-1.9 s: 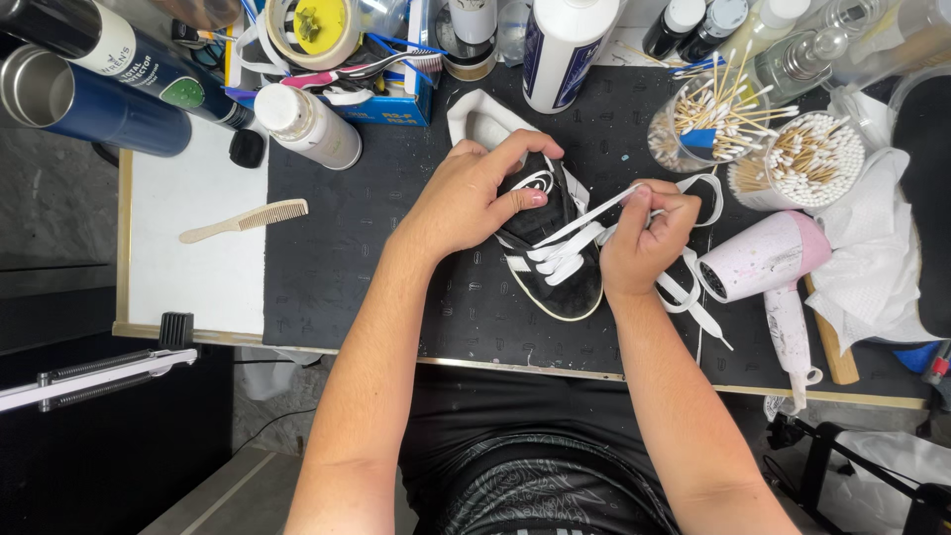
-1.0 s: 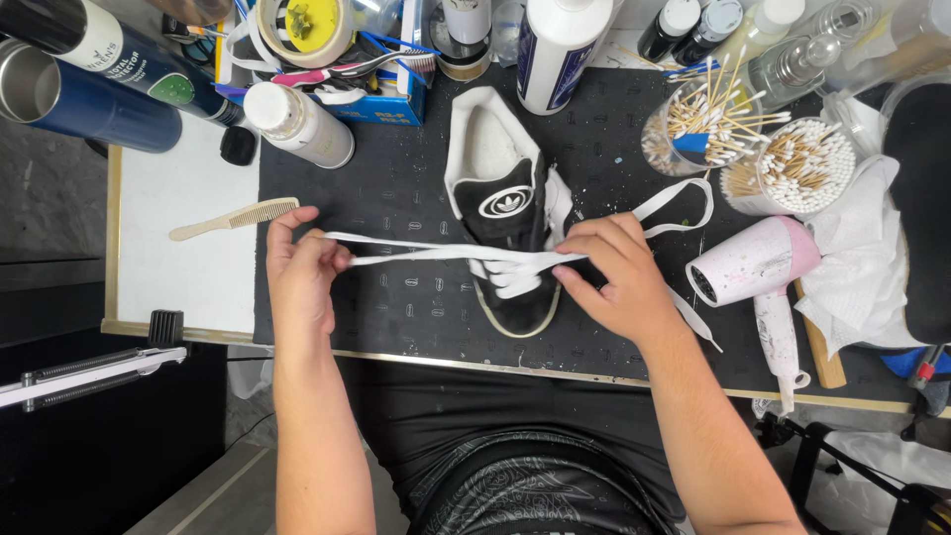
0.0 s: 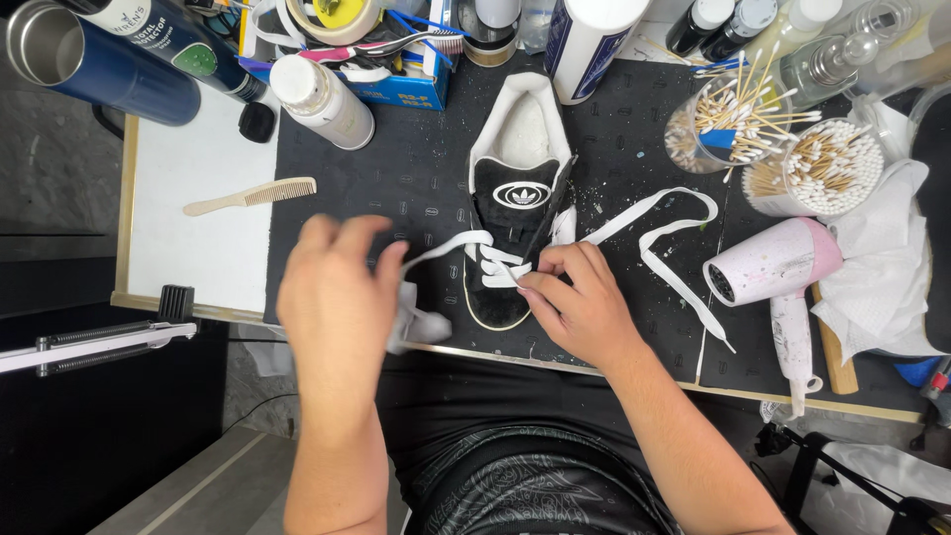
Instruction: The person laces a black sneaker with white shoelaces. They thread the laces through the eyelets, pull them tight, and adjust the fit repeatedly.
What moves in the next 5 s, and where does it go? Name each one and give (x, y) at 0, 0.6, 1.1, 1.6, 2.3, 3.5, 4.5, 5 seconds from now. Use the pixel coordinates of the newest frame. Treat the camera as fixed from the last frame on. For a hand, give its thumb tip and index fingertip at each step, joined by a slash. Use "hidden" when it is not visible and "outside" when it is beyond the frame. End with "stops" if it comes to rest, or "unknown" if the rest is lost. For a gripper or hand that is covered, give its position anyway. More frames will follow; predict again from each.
white shoelace: (498, 263) (531, 276) (538, 276) (537, 278) (521, 275) (512, 270) (532, 268) (550, 261)
pink and white hair dryer: (777, 265) (777, 265) (777, 265) (777, 265) (777, 265) (777, 265) (802, 294) (791, 290)
left hand: (406, 250)/(383, 217) (514, 268)/(513, 254) (522, 258)/(517, 265) (537, 258)/(533, 269) (510, 272)/(511, 245) (486, 242)/(471, 232) (505, 262)/(503, 242) (536, 282)/(536, 265)
right hand: (523, 293)/(525, 281) (543, 259)/(540, 237) (550, 254)/(547, 235) (555, 254)/(557, 237) (539, 278)/(535, 250) (579, 289)/(590, 258) (672, 273)/(702, 231) (570, 297)/(579, 278)

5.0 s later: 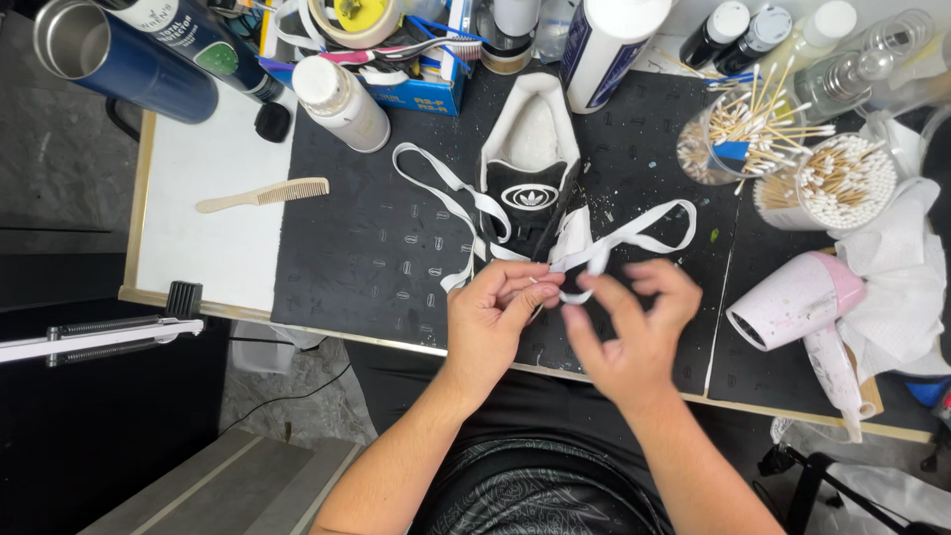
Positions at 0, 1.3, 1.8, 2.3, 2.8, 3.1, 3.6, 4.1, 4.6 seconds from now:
white shoelace: (562, 265) (541, 273) (542, 270) (526, 254) (534, 260) (538, 261) (522, 239) (524, 248) (546, 258)
left hand: (546, 286)/(547, 269) (537, 258)/(541, 244) (530, 240)/(532, 235) (229, 204)/(220, 203) (484, 258)/(472, 239) (524, 254)/(522, 247) (358, 166)/(352, 170) (443, 209)/(440, 170) (541, 273)/(540, 253)
right hand: (581, 301)/(591, 282) (559, 262)/(557, 250) (545, 249)/(551, 226) (563, 227)/(565, 225) (558, 230)/(562, 225) (560, 232)/(564, 226) (561, 229)/(563, 224) (567, 263)/(557, 251) (568, 250)/(575, 247)

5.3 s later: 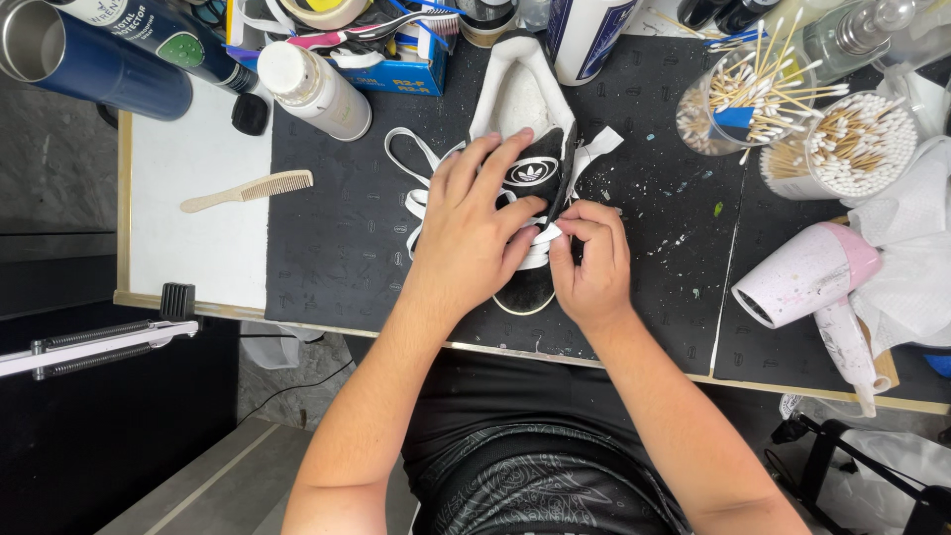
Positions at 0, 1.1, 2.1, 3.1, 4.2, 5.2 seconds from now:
left hand: (532, 237)/(535, 211) (535, 221)/(516, 212) (535, 177)/(523, 174) (553, 161)/(526, 160) (561, 165)/(537, 164) (549, 168)/(524, 176)
right hand: (555, 229)/(565, 222) (555, 228)/(563, 226) (558, 231)/(559, 223) (545, 236)/(544, 230) (534, 245)/(530, 239) (565, 213)/(555, 184)

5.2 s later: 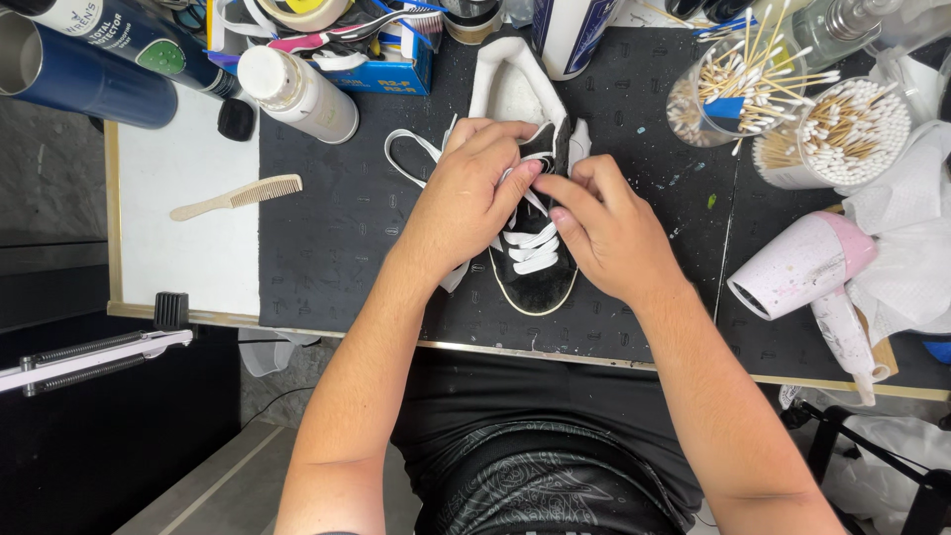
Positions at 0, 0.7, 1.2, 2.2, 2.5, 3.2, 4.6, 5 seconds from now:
black sneaker: (525, 178) (535, 172) (544, 170) (533, 177) stops
white shoelace: (530, 242) (553, 230) (553, 222) (553, 243) (549, 241) (528, 258) (527, 275) (528, 247)
left hand: (537, 167)/(512, 176) (540, 175)/(513, 180) (507, 150)/(488, 146) (550, 236)/(529, 245) (551, 243)/(528, 238) (525, 213)/(505, 209) (546, 250)/(549, 220) (341, 223)/(369, 215)
right hand: (555, 212)/(544, 183) (562, 243)/(587, 177) (530, 273)/(593, 198) (545, 267)/(577, 216) (544, 265)/(575, 215) (525, 263)/(530, 249) (566, 290)/(560, 280) (574, 244)/(578, 232)

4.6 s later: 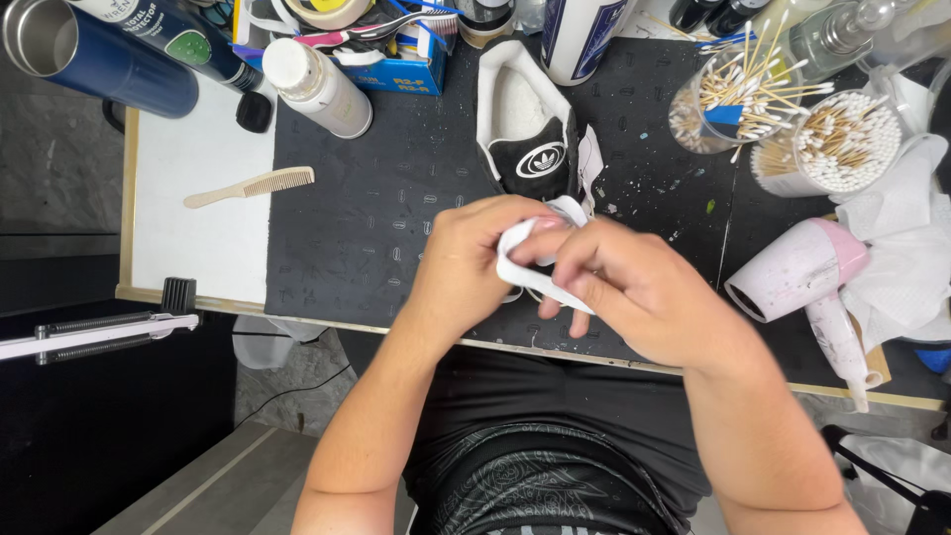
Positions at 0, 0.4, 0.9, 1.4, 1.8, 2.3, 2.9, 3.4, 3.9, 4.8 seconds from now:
white shoelace: (532, 260) (531, 237) (543, 224) (548, 221) (541, 226) (539, 225) (537, 225) (542, 226) (537, 229) (565, 217)
left hand: (551, 236)/(555, 206) (351, 207)/(378, 201) (295, 188)/(330, 163) (385, 207)/(371, 200) (503, 208)/(475, 174) (464, 214)/(464, 200) (457, 217)/(456, 215) (526, 219)/(514, 195) (512, 214)/(495, 209) (263, 154)/(284, 165)
right hand: (570, 275)/(564, 265) (575, 238)/(579, 227) (628, 227)/(629, 218) (635, 180)/(647, 148) (562, 230)/(568, 214) (583, 200)/(590, 200) (588, 188)/(584, 180) (576, 222)/(556, 197) (569, 216)/(560, 205) (627, 219)/(614, 169)

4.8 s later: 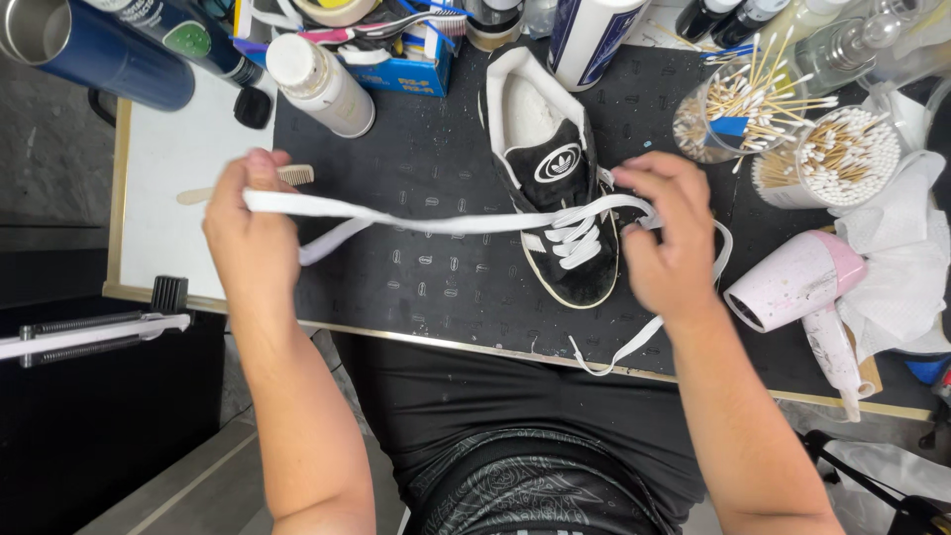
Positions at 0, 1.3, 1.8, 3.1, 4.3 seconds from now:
white shoelace: (568, 227) (566, 228) (559, 234) (547, 245) (558, 220)
left hand: (263, 158)/(284, 168) (432, 220)/(428, 198) (501, 224)/(517, 225) (528, 218)/(505, 202) (510, 208)/(519, 185)
right hand: (628, 230)/(617, 181) (585, 328)/(579, 307) (586, 284)/(584, 261) (542, 218)/(532, 206) outside

